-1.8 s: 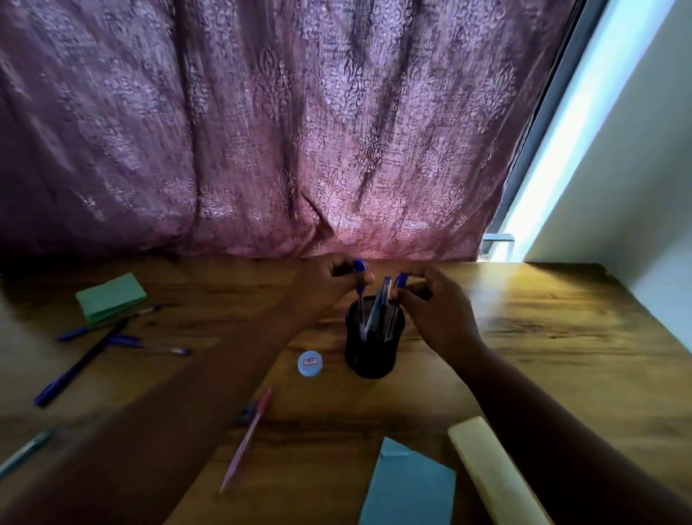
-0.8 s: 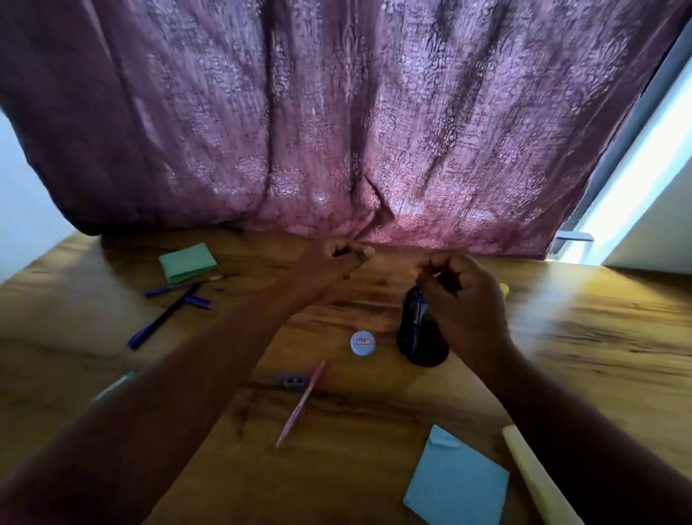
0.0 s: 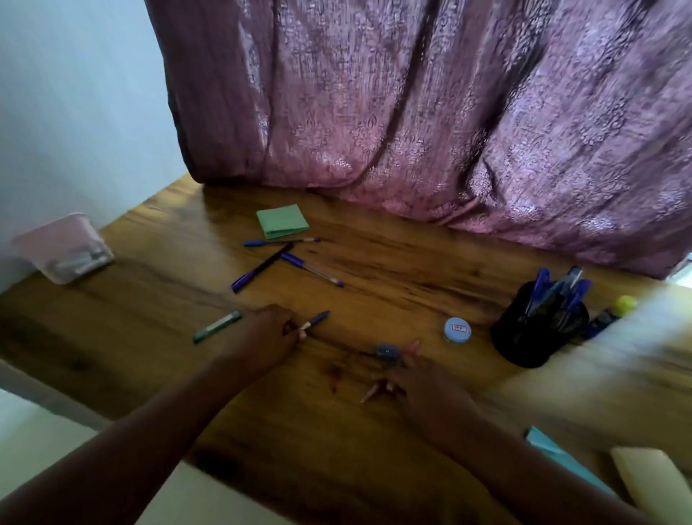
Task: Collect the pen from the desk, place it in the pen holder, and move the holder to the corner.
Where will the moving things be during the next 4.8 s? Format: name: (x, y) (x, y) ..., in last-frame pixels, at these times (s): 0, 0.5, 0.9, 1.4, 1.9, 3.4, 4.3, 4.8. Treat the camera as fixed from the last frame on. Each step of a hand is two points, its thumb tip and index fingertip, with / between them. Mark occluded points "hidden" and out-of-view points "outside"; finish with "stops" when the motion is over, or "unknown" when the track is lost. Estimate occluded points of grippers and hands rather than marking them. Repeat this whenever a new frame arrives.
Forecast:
slim pen with dark blue cap: (304, 327) (442, 284) (581, 260) (542, 305) hidden hidden hidden hidden
pink pen: (390, 372) (572, 320) (645, 279) (578, 307) (579, 293) hidden hidden hidden
dark blue pen: (262, 267) (262, 267) (262, 267) (262, 267) (262, 267) (568, 222) (543, 293) hidden
clear pen with blue cap and end: (313, 271) (313, 271) (313, 271) (313, 271) (313, 271) (660, 247) (565, 298) hidden
left hand: (306, 330)/(297, 327) (442, 279)/(439, 278) (577, 266)/(568, 262) (547, 300)/(538, 300) (368, 254)/(362, 260) (575, 189)/(584, 172) (552, 292)/(548, 270) (315, 249)/(317, 241)
right hand: (388, 381)/(369, 371) (559, 313)/(572, 290) (631, 269)/(680, 225) (565, 306)/(582, 276) (445, 237)/(440, 234) (672, 229)/outside (574, 294)/(567, 284) (398, 241)/(393, 235)

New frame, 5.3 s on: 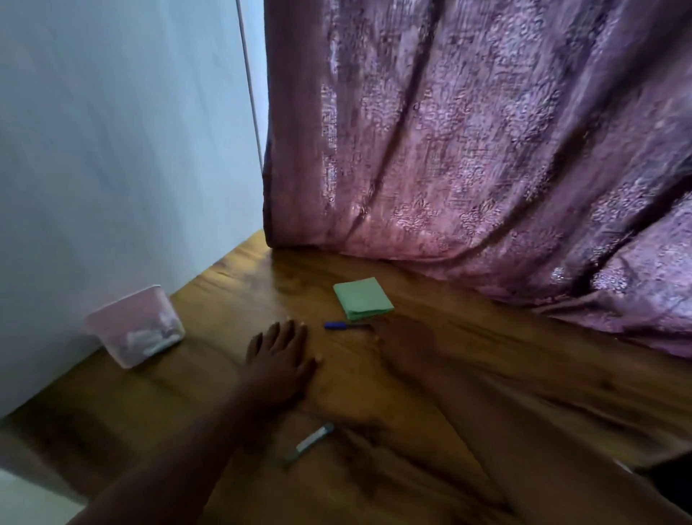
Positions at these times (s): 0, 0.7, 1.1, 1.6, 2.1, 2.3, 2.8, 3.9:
ballpoint pen with lighter blue cap: (360, 326) (627, 309) outside outside hidden hidden hidden hidden
black mesh pen holder: (670, 483) (670, 483) outside outside outside outside outside outside
left hand: (325, 355)/(303, 322) (526, 389)/(479, 334) outside outside outside outside outside outside
right hand: (375, 333)/(371, 318) (646, 333)/(686, 278) outside outside outside outside outside outside

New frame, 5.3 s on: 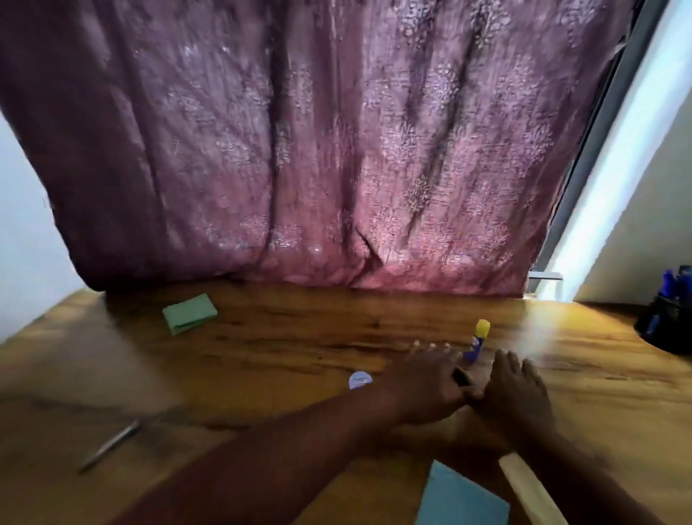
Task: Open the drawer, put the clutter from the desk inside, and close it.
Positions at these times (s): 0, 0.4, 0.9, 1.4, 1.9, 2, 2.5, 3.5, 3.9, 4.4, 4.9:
slim green and white tube: (110, 445) (110, 445) (110, 445) (110, 445) (110, 445) (110, 445) (110, 445) (110, 445) (110, 445) (110, 445) (96, 462)
left hand: (490, 391)/(458, 349) (202, 426)/(213, 380) outside/(54, 441) outside outside outside outside outside outside unknown
right hand: (467, 387)/(503, 348) (249, 423)/(313, 385) (121, 524)/(179, 439) (138, 515)/(181, 443) (133, 516)/(184, 444) (133, 517)/(185, 444) (137, 518)/(188, 447) outside/(189, 469) outside/(176, 508) outside/(151, 503) (12, 463)/(76, 413)

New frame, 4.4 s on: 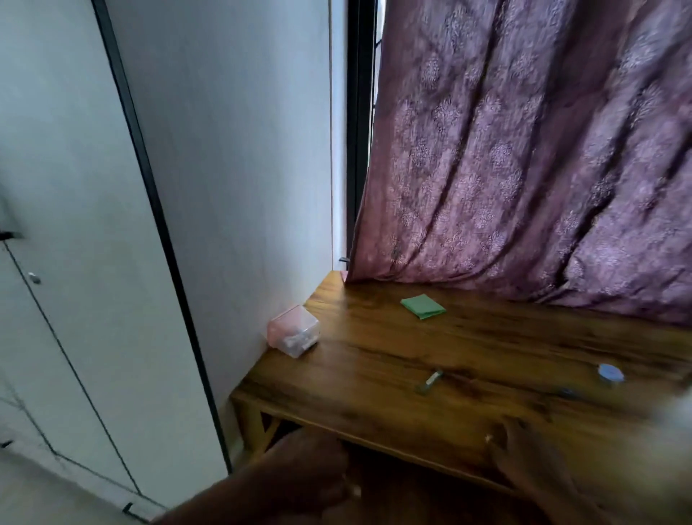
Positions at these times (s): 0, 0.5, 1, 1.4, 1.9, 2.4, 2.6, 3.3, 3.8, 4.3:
clear box with pink lid: (293, 330) (299, 322) (302, 372) (288, 473) (294, 474) (291, 485) (285, 486) hidden hidden hidden
slim green and white tube: (430, 381) (425, 389) (420, 397) (379, 436) hidden hidden hidden hidden hidden hidden
right hand: (485, 434)/(496, 417) (389, 375)/(410, 354) (400, 414)/(408, 397) (388, 482)/(379, 469) (325, 512)/(325, 505) outside/(316, 520) (325, 522)/(328, 514) (682, 488)/(674, 458) outside outside

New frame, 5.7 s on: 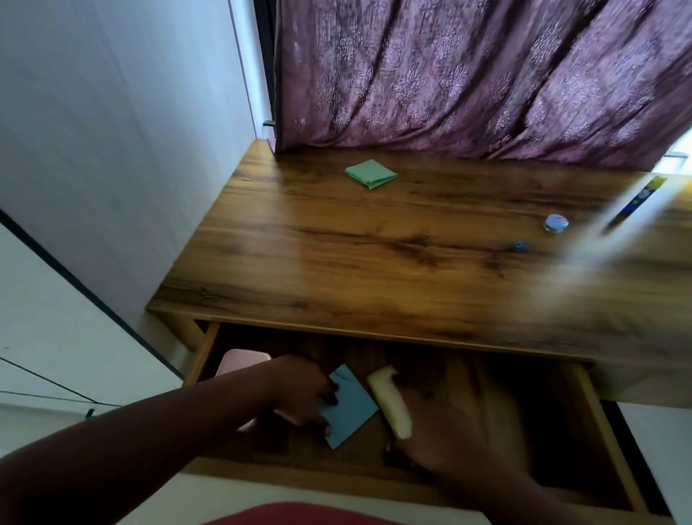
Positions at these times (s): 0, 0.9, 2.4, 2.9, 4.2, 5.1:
blue folded paper: (346, 406) (370, 396) stops
pale yellow oblong sponge: (391, 402) (419, 418) stops
small blue sharpener: (519, 246) (519, 246) (494, 389) (449, 405) hidden hidden
small round blue tin: (556, 223) (556, 223) (526, 384) (487, 427) hidden hidden
glue stick with yellow cap: (640, 198) (640, 198) (640, 198) (640, 198) (640, 198) (552, 191)
left hand: (330, 427)/(336, 396) (523, 320)/(518, 289) (495, 394)/(505, 360) (448, 412)/(456, 395) (586, 254)/(551, 217) (536, 250)/(523, 224)
right hand: (384, 446)/(390, 374) (540, 318)/(534, 302) (522, 389)/(504, 363) (486, 444)/(467, 405) (643, 208)/(656, 169) (557, 215)/(546, 188)

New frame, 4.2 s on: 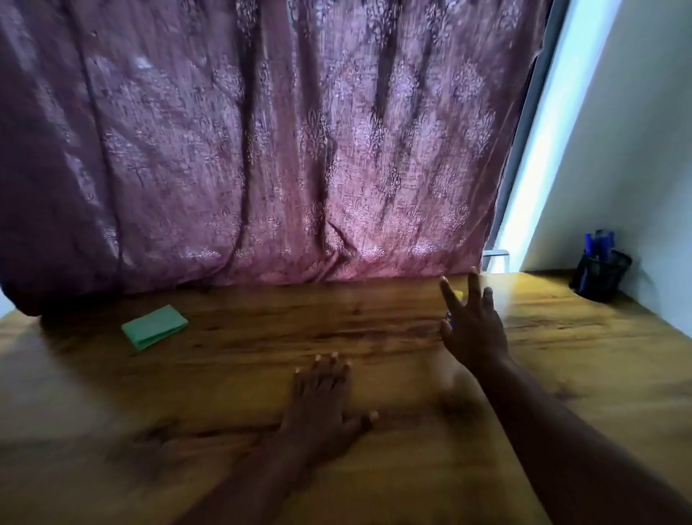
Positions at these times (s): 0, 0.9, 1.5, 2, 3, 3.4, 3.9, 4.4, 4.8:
glue stick with yellow cap: (453, 311) (349, 324) (156, 348) (162, 359) outside outside outside outside hidden
green folded paper: (154, 326) (154, 326) (154, 326) (152, 339) outside outside outside outside outside
left hand: (376, 413)/(348, 360) (318, 416)/(315, 374) (150, 354)/(137, 319) (145, 368)/(139, 337) outside outside outside outside outside
right hand: (446, 333)/(443, 288) (351, 357)/(335, 325) (135, 356)/(152, 345) (146, 369)/(153, 336) outside outside outside outside outside

